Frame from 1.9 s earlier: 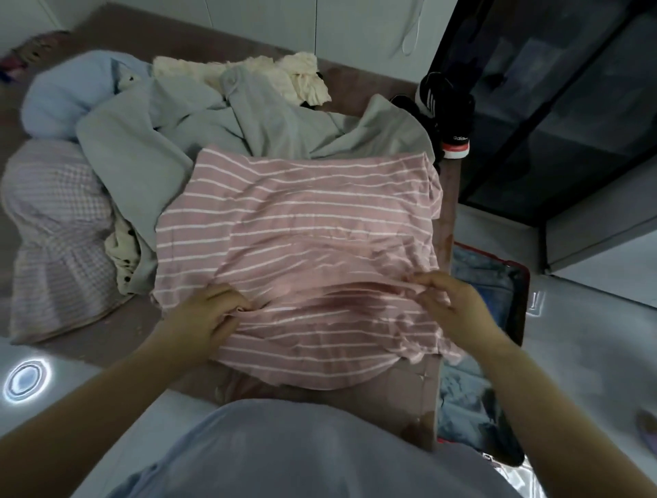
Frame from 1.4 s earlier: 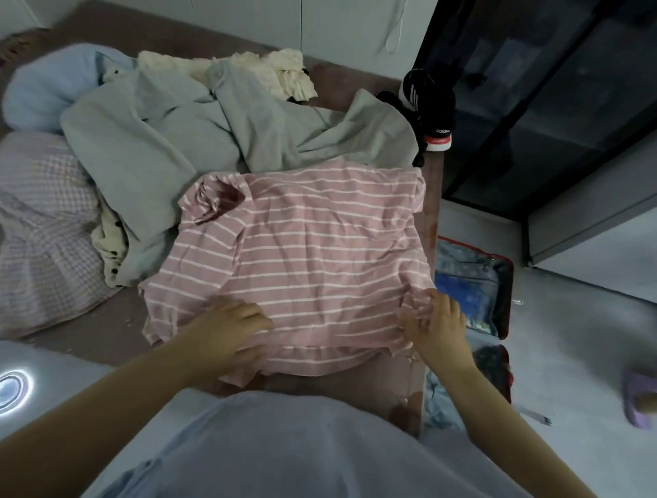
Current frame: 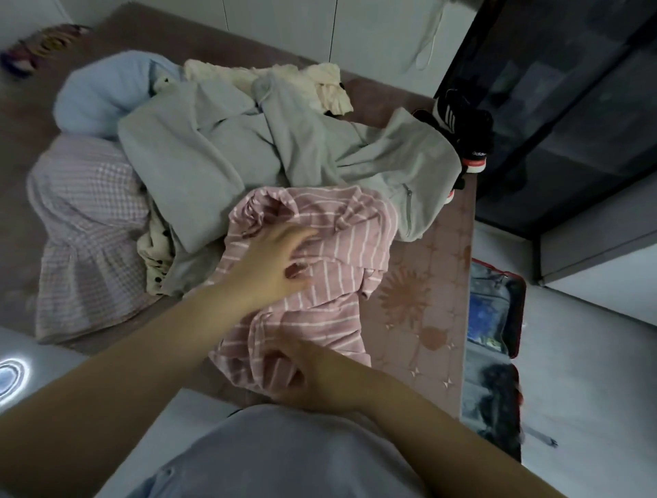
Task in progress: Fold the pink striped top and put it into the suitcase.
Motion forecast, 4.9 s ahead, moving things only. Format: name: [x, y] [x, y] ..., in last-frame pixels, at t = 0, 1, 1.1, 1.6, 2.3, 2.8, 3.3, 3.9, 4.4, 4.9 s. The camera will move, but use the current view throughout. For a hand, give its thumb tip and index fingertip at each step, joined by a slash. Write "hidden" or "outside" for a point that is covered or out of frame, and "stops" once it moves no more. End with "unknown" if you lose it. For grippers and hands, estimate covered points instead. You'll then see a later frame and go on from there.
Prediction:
pink striped top: [313, 277] [287, 284] [287, 286] [291, 294] [354, 305] [349, 296] [337, 310] [384, 320] [378, 304] [400, 307]
left hand: [321, 280]/[318, 230] [233, 181]/[246, 179] [228, 175]/[241, 181] [280, 201]/[273, 165] [306, 218]/[296, 193] [308, 191]/[298, 189] [355, 203]/[345, 196] [415, 241]/[423, 217] [393, 453]/[386, 363] [366, 395]/[370, 345]
right hand: [276, 383]/[265, 349] [362, 393]/[365, 370] [374, 407]/[382, 394] [351, 349]/[358, 342] [379, 385]/[387, 362] [329, 411]/[326, 388] [391, 368]/[415, 345] [435, 414]/[464, 378] [477, 394]/[453, 360] [506, 355]/[460, 339]

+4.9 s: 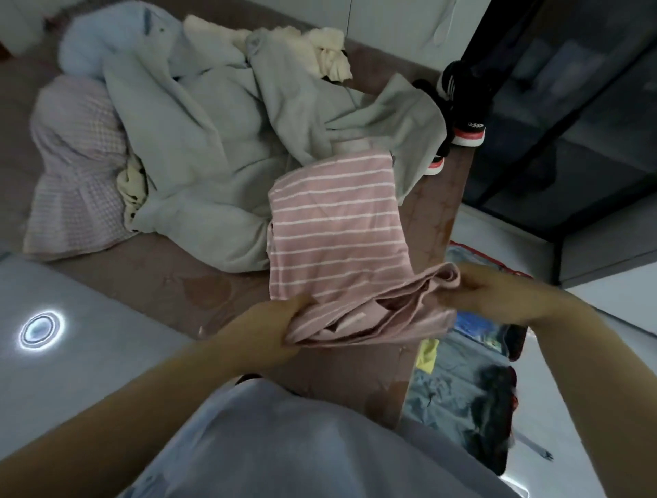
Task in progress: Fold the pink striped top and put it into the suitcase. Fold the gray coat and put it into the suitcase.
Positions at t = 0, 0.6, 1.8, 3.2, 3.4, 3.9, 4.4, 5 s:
pink striped top: [344, 252] [341, 248] [348, 314] [498, 399] [449, 358] [416, 341] [495, 347] hidden
left hand: [306, 339]/[320, 294] [312, 250]/[311, 222] [307, 291]/[304, 287] [477, 358]/[461, 363] [433, 328]/[424, 330] [404, 351]/[405, 336] [501, 344]/[488, 315] [309, 268]/[295, 225]
right hand: [427, 295]/[394, 285] [378, 252]/[396, 258] [406, 295]/[411, 291] [546, 398]/[529, 407] [484, 370]/[476, 372] [429, 358]/[431, 346] [502, 359]/[504, 331] [343, 296]/[353, 262]

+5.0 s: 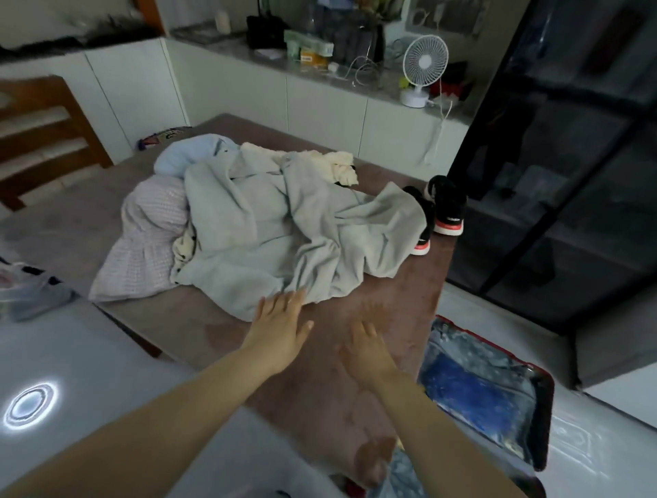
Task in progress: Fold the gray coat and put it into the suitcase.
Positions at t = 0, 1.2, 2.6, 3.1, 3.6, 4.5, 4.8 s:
gray coat: [287, 228] [308, 251] [335, 297] [332, 301] [327, 302] [306, 292] [310, 296]
left hand: [311, 315]/[303, 280] [218, 224]/[247, 199] [286, 176]/[290, 176] [263, 206]/[275, 193] [229, 213]/[250, 197] [281, 310]/[307, 295] [297, 315]/[308, 297]
right hand: [338, 345]/[349, 318] [403, 300]/[413, 284] [245, 341]/[268, 310] [381, 294]/[384, 288] [401, 333]/[412, 315] [374, 275]/[385, 252] [432, 282]/[423, 277]

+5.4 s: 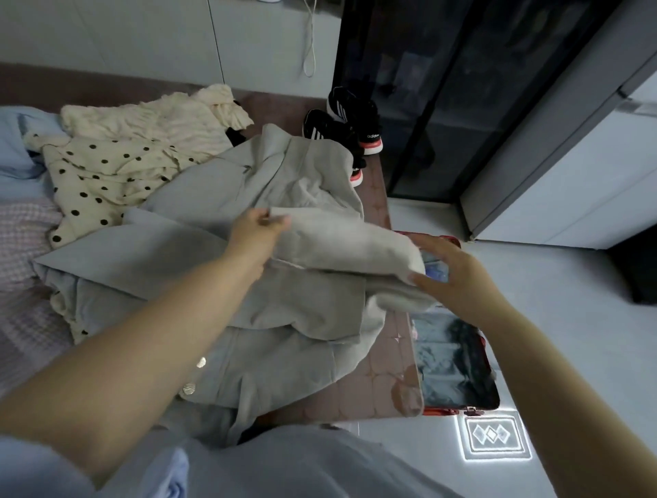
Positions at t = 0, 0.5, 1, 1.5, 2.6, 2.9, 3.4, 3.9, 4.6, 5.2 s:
gray coat: [267, 282] [247, 282] [237, 284] [238, 283] [310, 252] [311, 254] [301, 267] [318, 288] [250, 267] [229, 259]
left hand: [287, 216]/[278, 216] [140, 189]/[130, 170] [115, 264]/[135, 231] [111, 351]/[166, 283] [233, 245]/[219, 209] [201, 305]/[230, 248] [122, 329]/[199, 294] [312, 283]/[326, 253] [252, 136]/[276, 162] [198, 215]/[202, 226]
right hand: [407, 276]/[408, 239] [396, 292]/[389, 269] [354, 350]/[342, 309] [356, 370]/[319, 335] [384, 315]/[382, 273] [406, 335]/[378, 289] [426, 317]/[389, 299] [414, 334]/[434, 359] [293, 289]/[275, 226] [174, 332]/[169, 304]

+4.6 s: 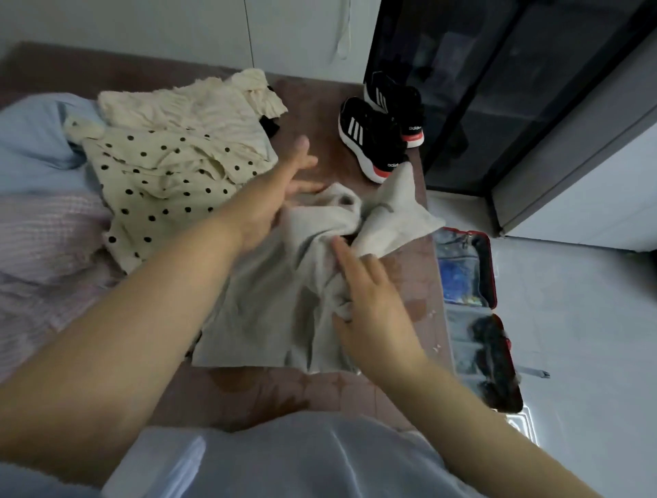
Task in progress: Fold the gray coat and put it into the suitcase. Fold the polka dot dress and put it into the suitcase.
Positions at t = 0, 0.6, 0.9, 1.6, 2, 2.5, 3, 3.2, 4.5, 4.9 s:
gray coat: [308, 282] [282, 266] [279, 278] [326, 279] [341, 278] [546, 313] [503, 382] [492, 371] [461, 372] [461, 372]
left hand: [311, 137]/[327, 162] [239, 213]/[242, 223] [240, 226]/[229, 235] [294, 222]/[260, 222] [313, 221]/[291, 225] [546, 268]/[516, 269] [496, 331]/[481, 331] [497, 334]/[485, 333] [533, 336]/[521, 303] [357, 351]/[342, 309]
right hand: [344, 302]/[329, 235] [220, 339]/[214, 308] [259, 316]/[274, 272] [388, 309]/[388, 317] [374, 314]/[389, 304] [614, 372]/[606, 358] [548, 405]/[535, 413] [513, 387]/[507, 396] [559, 342]/[560, 303] [423, 333]/[424, 288]

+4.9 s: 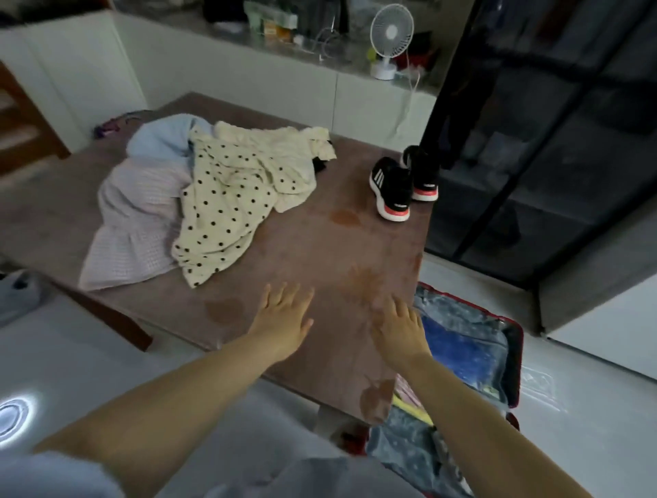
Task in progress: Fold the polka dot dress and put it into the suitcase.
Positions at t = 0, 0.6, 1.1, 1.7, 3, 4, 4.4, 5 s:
cream polka dot dress: [226, 200] [236, 196] [244, 218] [313, 293] [331, 286] [309, 258] [306, 240] [312, 261]
left hand: [311, 313]/[311, 280] [226, 235]/[215, 193] [234, 185]/[234, 186] [276, 231]/[281, 219] [287, 170]/[283, 167] [221, 199]/[224, 196] [205, 175]/[208, 177] [248, 269]/[258, 257]
right hand: [370, 322]/[383, 289] [295, 255]/[309, 235] [242, 185]/[256, 179] [355, 315]/[358, 299] [380, 208]/[390, 196] [361, 304]/[356, 297] [364, 261]/[357, 252] [293, 308]/[304, 265]

